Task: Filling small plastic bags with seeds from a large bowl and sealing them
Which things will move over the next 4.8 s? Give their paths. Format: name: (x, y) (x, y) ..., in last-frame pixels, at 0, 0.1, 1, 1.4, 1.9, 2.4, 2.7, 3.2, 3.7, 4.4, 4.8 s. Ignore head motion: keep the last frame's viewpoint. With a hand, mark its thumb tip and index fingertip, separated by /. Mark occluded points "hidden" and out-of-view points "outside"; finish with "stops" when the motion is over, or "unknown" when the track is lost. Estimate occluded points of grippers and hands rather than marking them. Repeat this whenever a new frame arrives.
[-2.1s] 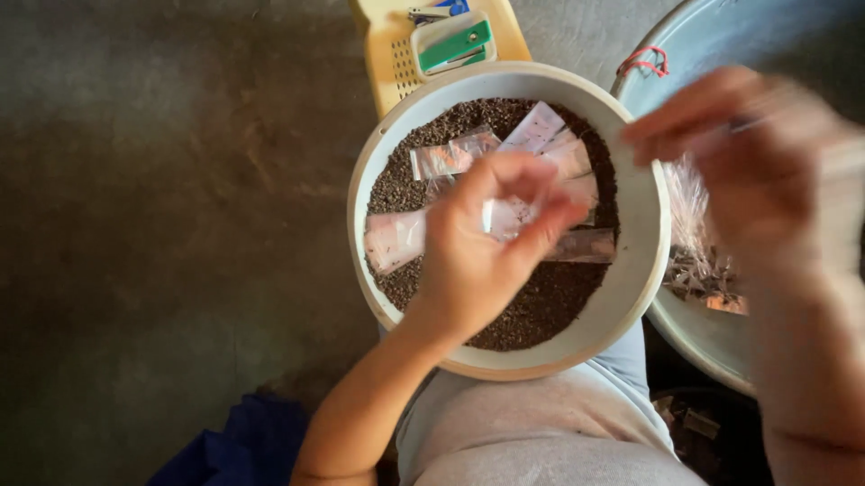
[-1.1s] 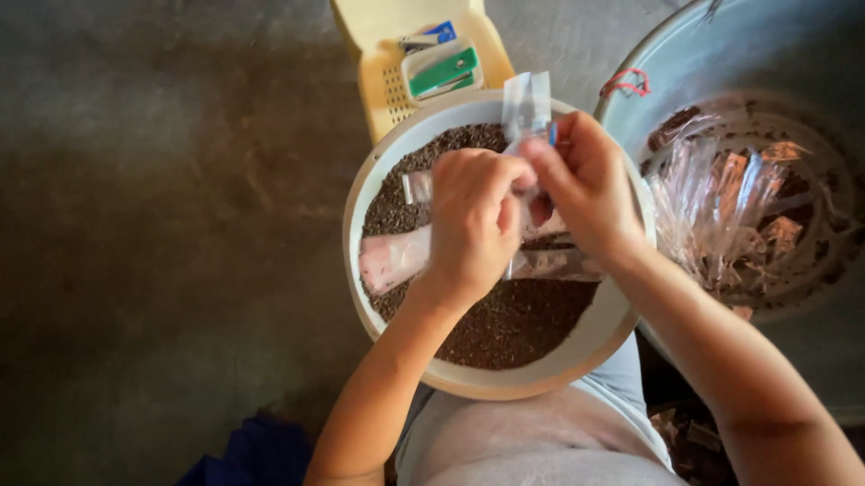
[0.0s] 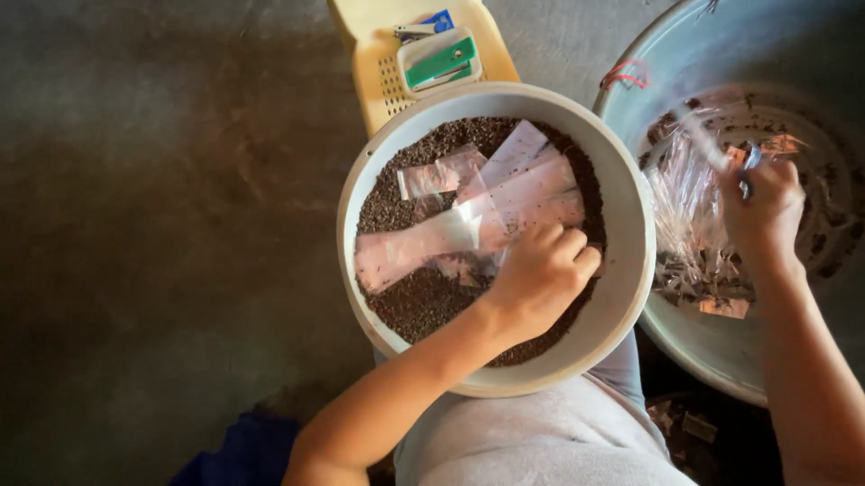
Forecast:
small blue plastic spoon: (747, 178) (737, 189) (636, 217) (566, 236) (554, 231) (545, 228) (579, 223) hidden hidden (600, 210) (642, 258)
small clear plastic bag: (703, 140) (662, 159) hidden hidden hidden hidden hidden hidden hidden hidden hidden
small clear plastic bag: hidden hidden (495, 193) (513, 204) (512, 200) (486, 275) (544, 263) (570, 230) (530, 238) (544, 242) (531, 178)
left hand: (580, 268)/(582, 263) (567, 265)/(568, 263) (496, 171)/(508, 159) (534, 176)/(535, 164) (546, 230)/(552, 199) (532, 283)/(490, 274) (562, 284)/(533, 251) (592, 258)/(563, 189) (504, 223)/(519, 190) (558, 220)/(551, 202) (451, 119)/(441, 100)
right hand: (731, 173)/(745, 189) (718, 195)/(737, 182) (479, 277)/(473, 264) (569, 214)/(550, 195) (532, 249)/(520, 225) (543, 230)/(539, 242) (589, 209)/(576, 223) (572, 224)/(560, 208) (555, 254)/(538, 223) (561, 213)/(561, 221) (615, 242)/(613, 233)

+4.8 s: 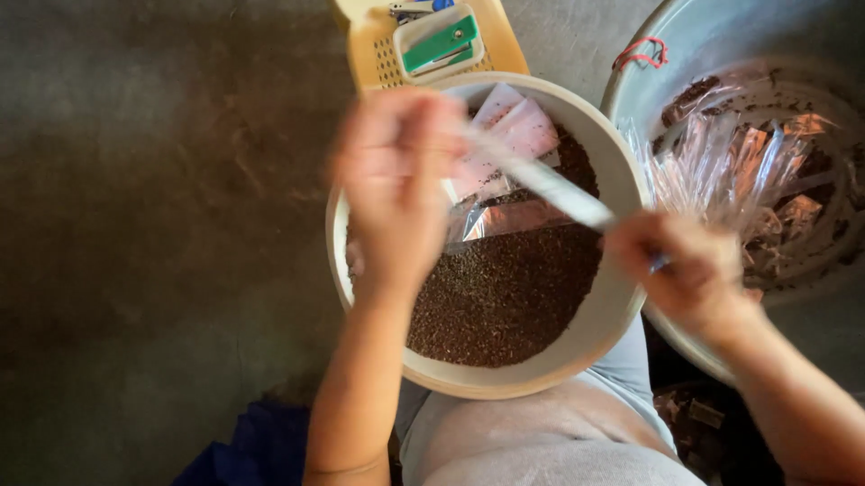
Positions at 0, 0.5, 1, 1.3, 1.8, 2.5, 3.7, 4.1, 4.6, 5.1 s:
small blue plastic spoon: (657, 262) (706, 218) (529, 230) (560, 224) (567, 260) (581, 332) (600, 237) (670, 219) (742, 201) (544, 215)
small clear plastic bag: (541, 178) (658, 173) hidden hidden hidden hidden hidden hidden hidden hidden
small clear plastic bag: (514, 217) (566, 200) (465, 309) (516, 283) (571, 221) (515, 275) (540, 255) (578, 184) (671, 173) hidden
small clear plastic bag: hidden hidden hidden hidden hidden hidden hidden hidden (535, 165) (531, 285)
left hand: (454, 120)/(443, 100) (576, 208)/(579, 200) (492, 364)/(440, 352) (535, 307)/(508, 291) (587, 234)/(553, 202) (504, 209)/(522, 203) (551, 246)/(549, 239) (475, 120)/(473, 103) (538, 174)/(539, 168) (528, 364)/(504, 353)
right hand: (628, 243)/(626, 235) (739, 191)/(706, 190) (527, 242)/(521, 246) (565, 205)/(552, 224) (544, 273)/(524, 233) (558, 342)/(522, 330) (559, 262)/(557, 243) (643, 246)/(632, 240) (751, 169)/(713, 183) (535, 244)/(515, 236)

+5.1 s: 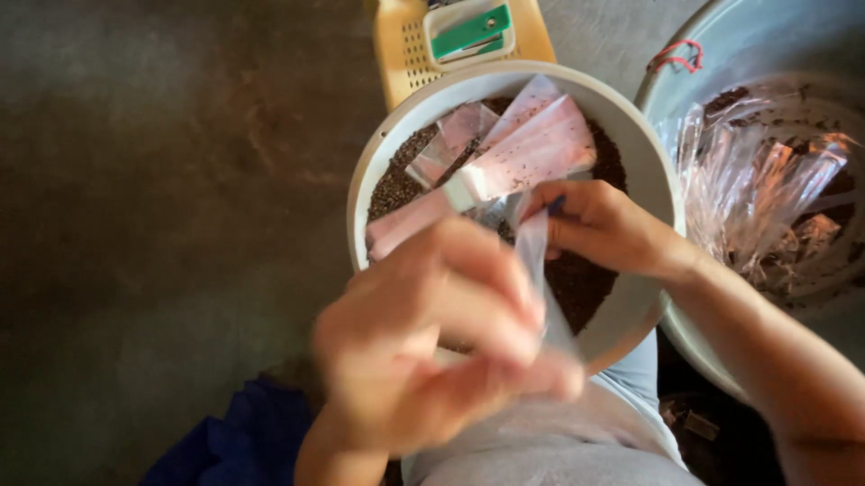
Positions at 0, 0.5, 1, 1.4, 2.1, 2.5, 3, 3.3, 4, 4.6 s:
small blue plastic spoon: (556, 207) (609, 213) hidden hidden hidden (609, 254) (689, 230) (735, 215) (625, 212) (606, 214)
small clear plastic bag: (539, 277) (533, 285) (572, 236) (560, 214) (538, 244) (545, 233) (698, 148) hidden hidden hidden
small clear plastic bag: hidden hidden hidden hidden hidden hidden hidden (549, 168) (539, 186) (558, 210)
left hand: (550, 351)/(528, 339) (560, 303)/(536, 285) (628, 239)/(607, 215) (512, 189)/(527, 181) (545, 231)/(545, 223) (529, 207)/(526, 199) (558, 175)/(572, 148) (577, 186)/(566, 161) (541, 192)/(548, 181) (563, 247)/(555, 225)
right hand: (545, 235)/(525, 228) (617, 187)/(595, 205) (573, 261)/(569, 209) (627, 245)/(618, 248) (541, 260)/(550, 246) (558, 241)/(557, 231) (726, 208)/(729, 210) (786, 170)/(734, 197) (635, 202)/(624, 168) (565, 240)/(553, 192)

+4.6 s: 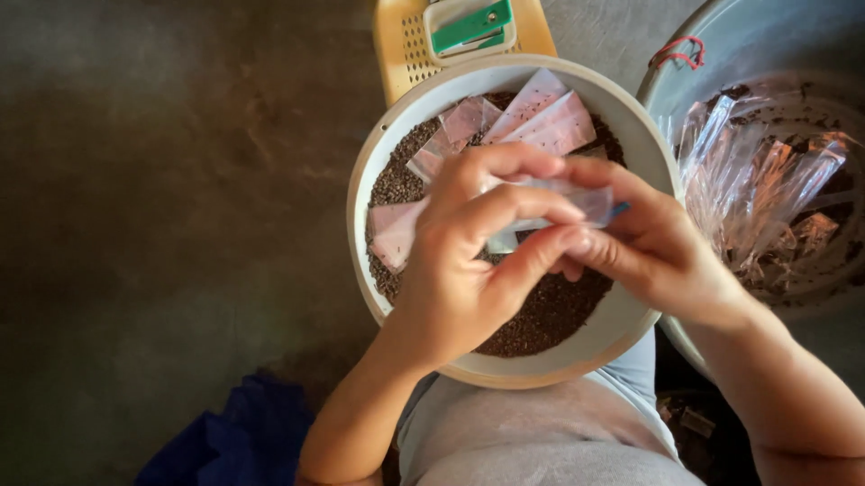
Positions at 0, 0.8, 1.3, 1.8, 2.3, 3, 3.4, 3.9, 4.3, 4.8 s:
small blue plastic spoon: (618, 211) (580, 221) (627, 211) (576, 340) (598, 229) (633, 284) (592, 245) (548, 204) (593, 213) (591, 246)
small clear plastic bag: (568, 205) (517, 284) (560, 222) (516, 248) (543, 228) (522, 190) (710, 178) hidden hidden hidden
small clear plastic bag: hidden hidden hidden hidden hidden hidden (526, 210) (552, 277) (534, 275) (593, 212)
left hand: (579, 240)/(572, 218) (552, 303)/(516, 286) (609, 250)/(572, 178) (508, 191)/(521, 166) (552, 214)/(552, 207) (436, 95)/(431, 76) (587, 225)/(589, 223) (566, 345)/(534, 329) (553, 294)/(525, 274) (610, 227)/(593, 194)
right hand: (575, 236)/(564, 187) (585, 201)/(571, 226) (628, 235)/(608, 229) (556, 321)/(529, 290) (551, 230)/(556, 215) (594, 269)/(593, 267) (792, 219)/(781, 216) (542, 237)/(517, 228) (599, 191)/(584, 214) (592, 251)/(567, 222)

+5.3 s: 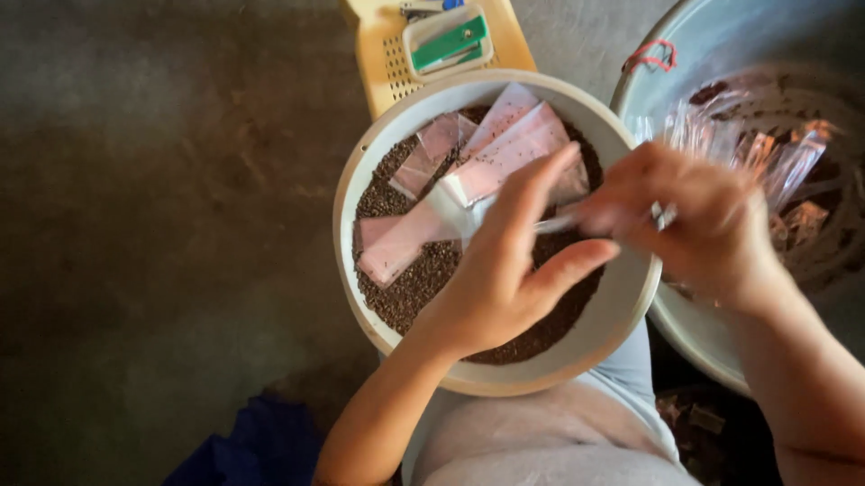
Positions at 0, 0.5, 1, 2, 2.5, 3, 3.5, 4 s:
small blue plastic spoon: (567, 288) (567, 327) (578, 220) (742, 209) (720, 212) (514, 241) (620, 238) (598, 214)
small clear plastic bag: (561, 223) (522, 240) (533, 237) (663, 119) hidden hidden hidden hidden
small clear plastic bag: hidden hidden hidden hidden (553, 192) (501, 353) (558, 281) (567, 233)
left hand: (600, 256)/(578, 166) (518, 204)/(525, 175) (521, 216)/(525, 220) (537, 156)/(529, 141) (547, 194)/(548, 189) (481, 367)/(419, 338) (584, 296)/(552, 245) (587, 248)/(567, 239)
right hand: (617, 208)/(615, 203) (569, 311)/(528, 289) (539, 218)/(552, 214) (707, 207)/(700, 201) (768, 171)/(718, 190) (510, 251)/(508, 257) (636, 225)/(617, 235) (547, 251)/(537, 190)

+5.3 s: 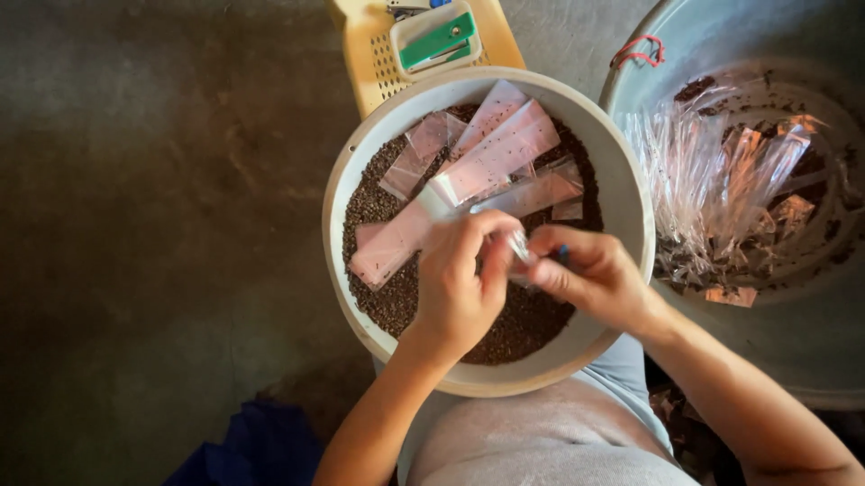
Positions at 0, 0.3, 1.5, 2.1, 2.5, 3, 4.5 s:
small blue plastic spoon: (562, 251) (610, 249) hidden (536, 206) (566, 213) (489, 283) hidden
small clear plastic bag: (519, 250) (556, 257) (515, 237) (457, 284) (540, 201) hidden (585, 135)
left hand: (512, 237)/(524, 226) (564, 273)/(558, 252) (583, 230)/(582, 211) (509, 277)/(484, 261) (529, 217)/(522, 181) (547, 288)/(539, 266) (488, 172)/(503, 177)
right hand: (534, 255)/(530, 250) (563, 262)/(564, 233) (552, 242)/(543, 232) (528, 227)/(524, 231) (552, 244)/(541, 233) (543, 260)/(516, 251) (663, 100)/(665, 118)

